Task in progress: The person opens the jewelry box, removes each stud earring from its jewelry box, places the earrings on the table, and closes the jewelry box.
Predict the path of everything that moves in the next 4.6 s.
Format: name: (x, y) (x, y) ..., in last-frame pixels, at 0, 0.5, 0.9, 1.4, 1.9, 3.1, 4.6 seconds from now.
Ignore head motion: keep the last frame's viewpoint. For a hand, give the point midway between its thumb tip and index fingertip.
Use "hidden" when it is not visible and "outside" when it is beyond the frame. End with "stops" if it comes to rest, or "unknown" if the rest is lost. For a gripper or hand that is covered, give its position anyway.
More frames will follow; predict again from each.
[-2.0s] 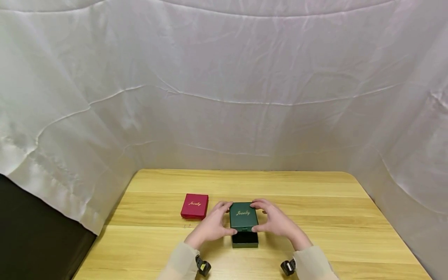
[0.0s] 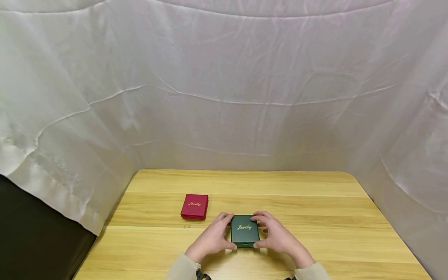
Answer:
green jewelry box lid with gold lettering: (245, 229) (244, 231) (244, 231) (245, 232) (245, 231) (271, 210) (278, 210)
green jewelry box base: (245, 247) (245, 247) (245, 247) (245, 248) (245, 247) (272, 224) (279, 222)
left hand: (238, 229) (238, 231) (238, 232) (237, 227) (238, 231) (263, 212) (269, 217)
right hand: (252, 231) (252, 232) (252, 233) (252, 232) (252, 232) (280, 209) (288, 209)

